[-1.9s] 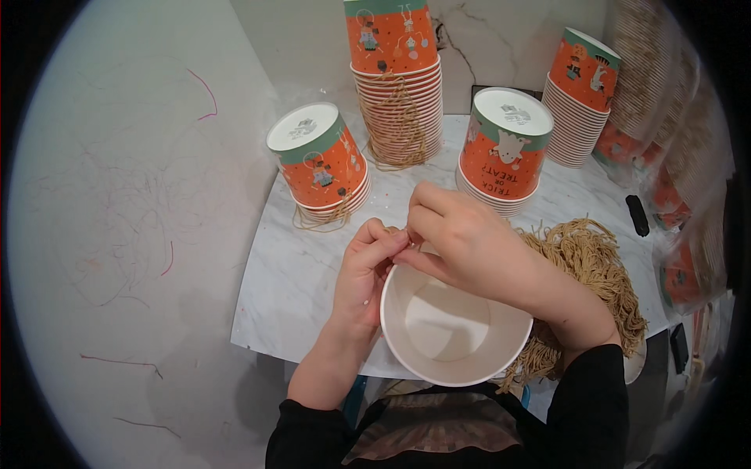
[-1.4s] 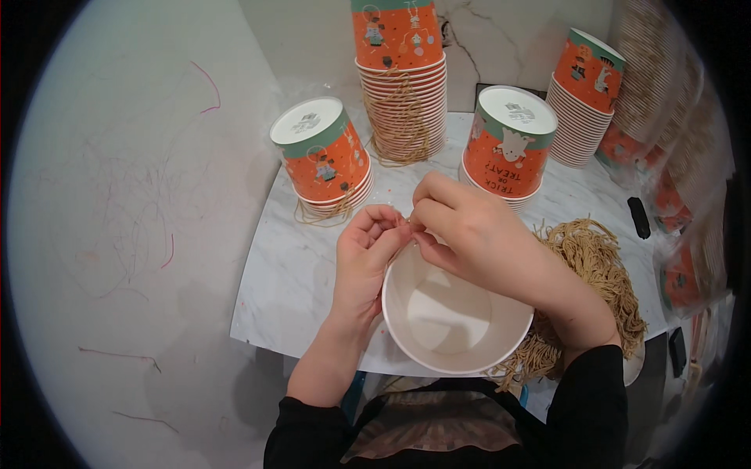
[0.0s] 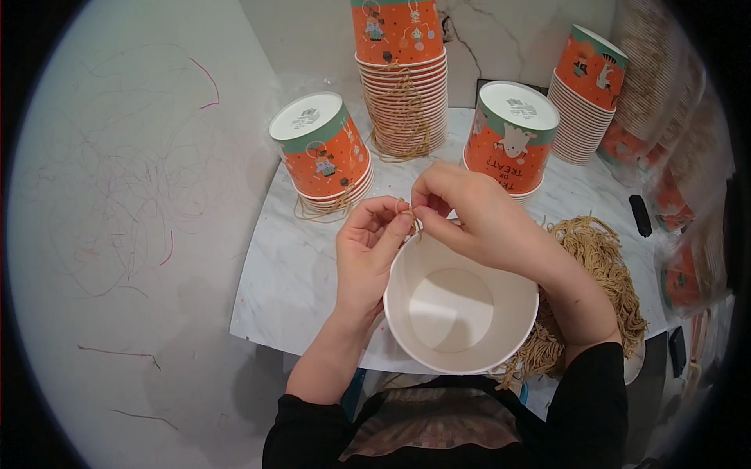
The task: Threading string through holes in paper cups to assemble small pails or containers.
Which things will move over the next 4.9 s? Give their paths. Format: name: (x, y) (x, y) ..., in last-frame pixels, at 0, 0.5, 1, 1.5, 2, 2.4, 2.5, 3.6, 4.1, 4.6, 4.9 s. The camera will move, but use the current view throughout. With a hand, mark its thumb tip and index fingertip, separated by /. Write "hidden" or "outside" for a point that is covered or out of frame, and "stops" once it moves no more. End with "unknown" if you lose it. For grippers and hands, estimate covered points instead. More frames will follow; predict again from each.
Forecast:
left hand: (408, 215)/(404, 204) (405, 214)/(401, 201) (386, 229)/(381, 217) (387, 230)/(379, 183) (395, 223)/(401, 213) (407, 231)/(407, 223) (409, 231)/(406, 223) (382, 209)/(381, 206) (390, 212)/(390, 207) (394, 210)/(390, 209) (398, 205)/(395, 203)
right hand: (428, 213)/(429, 203) (424, 216)/(428, 205) (420, 215)/(424, 218) (420, 216)/(422, 221) (421, 209)/(424, 216) (423, 213)/(425, 217) (424, 214)/(425, 218) (431, 226)/(436, 218) (421, 221)/(425, 215) (430, 227)/(432, 220) (424, 215)/(426, 214)

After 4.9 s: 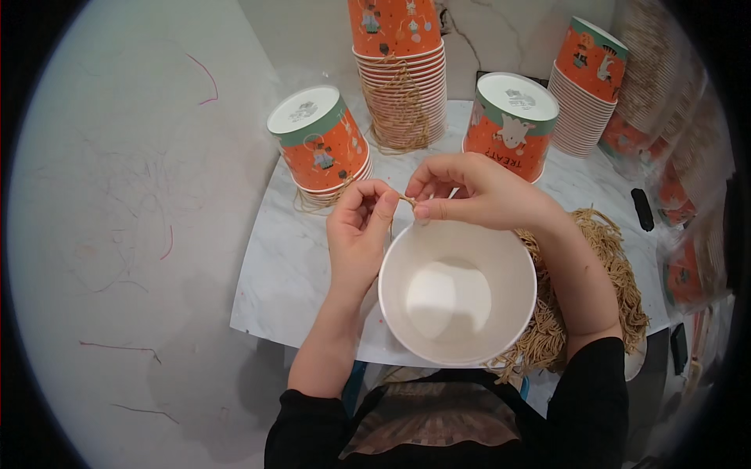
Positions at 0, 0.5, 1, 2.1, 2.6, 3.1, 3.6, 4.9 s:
orange paper pail with white interior: (456, 291) (461, 312) (458, 311) (453, 317) (457, 316) (454, 316) (455, 316) (381, 283)
tan piece of string: (406, 200) (417, 217) (387, 214) (407, 234) (424, 186) (424, 180) (417, 204) hidden
left hand: (395, 196)/(393, 194) (405, 197)/(401, 187) (358, 188)/(347, 186) (401, 198)/(390, 182) (403, 205)/(392, 191) (415, 206)/(404, 176) (398, 203)/(400, 209) (400, 334)/(382, 281)
right hand: (422, 206)/(424, 205) (415, 210)/(423, 216) (427, 230)/(428, 234) (407, 172)/(399, 223) (481, 97)/(459, 107) (447, 192)/(447, 197) (424, 215)/(426, 200) (440, 302)/(437, 286)

